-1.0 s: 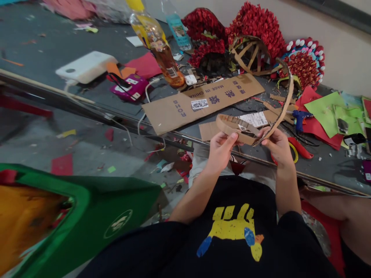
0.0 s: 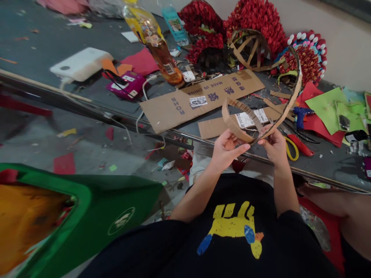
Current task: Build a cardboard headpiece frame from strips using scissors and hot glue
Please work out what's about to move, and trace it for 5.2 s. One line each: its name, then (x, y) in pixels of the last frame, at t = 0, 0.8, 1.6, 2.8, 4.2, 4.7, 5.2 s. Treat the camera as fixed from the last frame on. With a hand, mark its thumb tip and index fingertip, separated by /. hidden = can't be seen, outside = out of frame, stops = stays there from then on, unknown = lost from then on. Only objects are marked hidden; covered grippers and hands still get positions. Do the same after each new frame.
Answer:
cardboard ring with attached strip: (254, 127) (252, 126) (253, 125) (247, 122) (247, 121) (246, 114) (250, 104)
left hand: (250, 147)/(244, 133) (252, 144)/(241, 134) (254, 144)/(242, 132) (245, 137)/(237, 129) (247, 140)/(233, 129) (246, 130)/(232, 123) (247, 108)/(240, 107)
right hand: (257, 140)/(260, 137) (254, 140)/(256, 138) (252, 139)/(255, 138) (282, 143)/(274, 142) unknown

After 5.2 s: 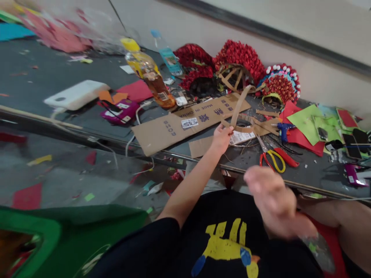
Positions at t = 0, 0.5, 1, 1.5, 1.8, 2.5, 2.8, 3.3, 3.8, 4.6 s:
cardboard ring with attached strip: (237, 121) (237, 121) (243, 123) stops
left hand: (234, 125)/(228, 125) (236, 124)/(229, 129) (242, 131)/(237, 126) (242, 133)/(236, 126) stops

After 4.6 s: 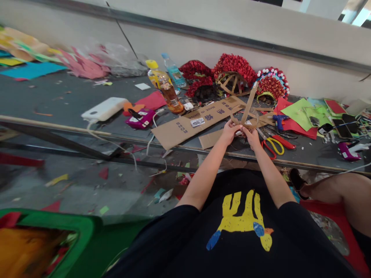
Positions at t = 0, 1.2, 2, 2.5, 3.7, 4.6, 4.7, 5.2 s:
red utility knife: (281, 141) (281, 141) (281, 141) (281, 141) (263, 136) (252, 136) (252, 136) (254, 131)
right hand: (242, 127)/(241, 127) (241, 127)/(241, 129) (242, 126)/(242, 129) (266, 132)/(267, 131) (272, 138)/(270, 133) (264, 137)/(262, 132) (264, 137)/(262, 132) (262, 135)/(263, 128)

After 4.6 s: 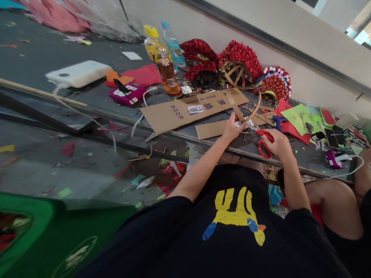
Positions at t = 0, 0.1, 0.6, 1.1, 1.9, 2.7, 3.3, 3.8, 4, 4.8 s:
cardboard ring with attached strip: (245, 115) (245, 115) (244, 115) (244, 115) (244, 115) (242, 114) (241, 103) (247, 106) stops
red utility knife: (264, 134) (264, 135) (265, 130) (259, 137) (259, 137) (261, 130) (271, 120) (271, 115) (272, 116) (271, 119)
left hand: (248, 125)/(242, 116) (248, 124)/(242, 116) (247, 122)/(241, 116) (247, 123)/(241, 116) (247, 123)/(241, 117) (245, 121)/(238, 111) (238, 107)/(234, 93) (243, 116)/(240, 96) (245, 118)/(245, 98) (245, 120)/(248, 101)
right hand: (264, 136)/(262, 131) (264, 137)/(262, 131) (261, 134)/(263, 127) (260, 132)/(255, 133) (258, 134)/(258, 132) (259, 134)/(259, 129) (273, 132)/(269, 120) (269, 133)/(260, 122) stops

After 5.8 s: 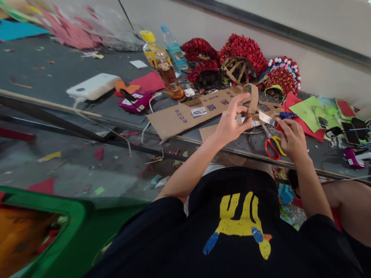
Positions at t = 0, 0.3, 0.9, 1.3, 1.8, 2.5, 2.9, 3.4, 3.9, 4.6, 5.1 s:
cardboard ring with attached strip: (253, 106) (256, 107) (255, 107) (254, 108) (253, 107) (255, 107) (255, 110) (258, 112) (259, 112) (251, 110) (241, 108)
red utility knife: (272, 122) (272, 123) (273, 125) (274, 124) (271, 126) (270, 129) (270, 129) (280, 124) (275, 131) (277, 124) (265, 128)
left hand: (251, 119)/(252, 98) (252, 121)/(260, 114) (251, 122)/(253, 119) (251, 121)/(250, 118) (252, 120)/(253, 117) (252, 123)/(255, 114) (255, 125)/(254, 113) (258, 125)/(256, 110) (257, 127)/(256, 113) (252, 124)/(250, 118) (240, 117)/(232, 115)
right hand: (279, 132)/(275, 117) (281, 133)/(272, 120) (282, 133)/(273, 121) (280, 134)/(276, 119) (277, 134)/(273, 120) (277, 135)/(267, 124) (280, 135)/(268, 124) (285, 132)/(277, 119) (281, 134)/(272, 128) (279, 128)/(276, 123) (264, 127)/(266, 123)

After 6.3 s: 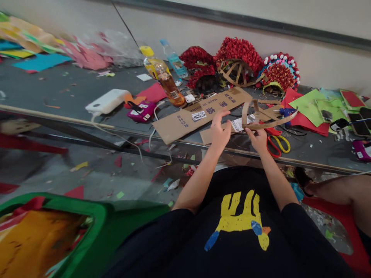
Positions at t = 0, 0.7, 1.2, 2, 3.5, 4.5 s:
left hand: (231, 119)/(231, 115) (240, 130)/(239, 129) (237, 130)/(237, 131) (240, 128)/(237, 129) (236, 129)/(236, 129) (245, 133)/(241, 130)
right hand: (247, 129)/(246, 128) (243, 131)/(242, 132) (241, 132)/(241, 132) (240, 132)/(240, 133) (241, 131)/(242, 134) (247, 132)/(245, 131)

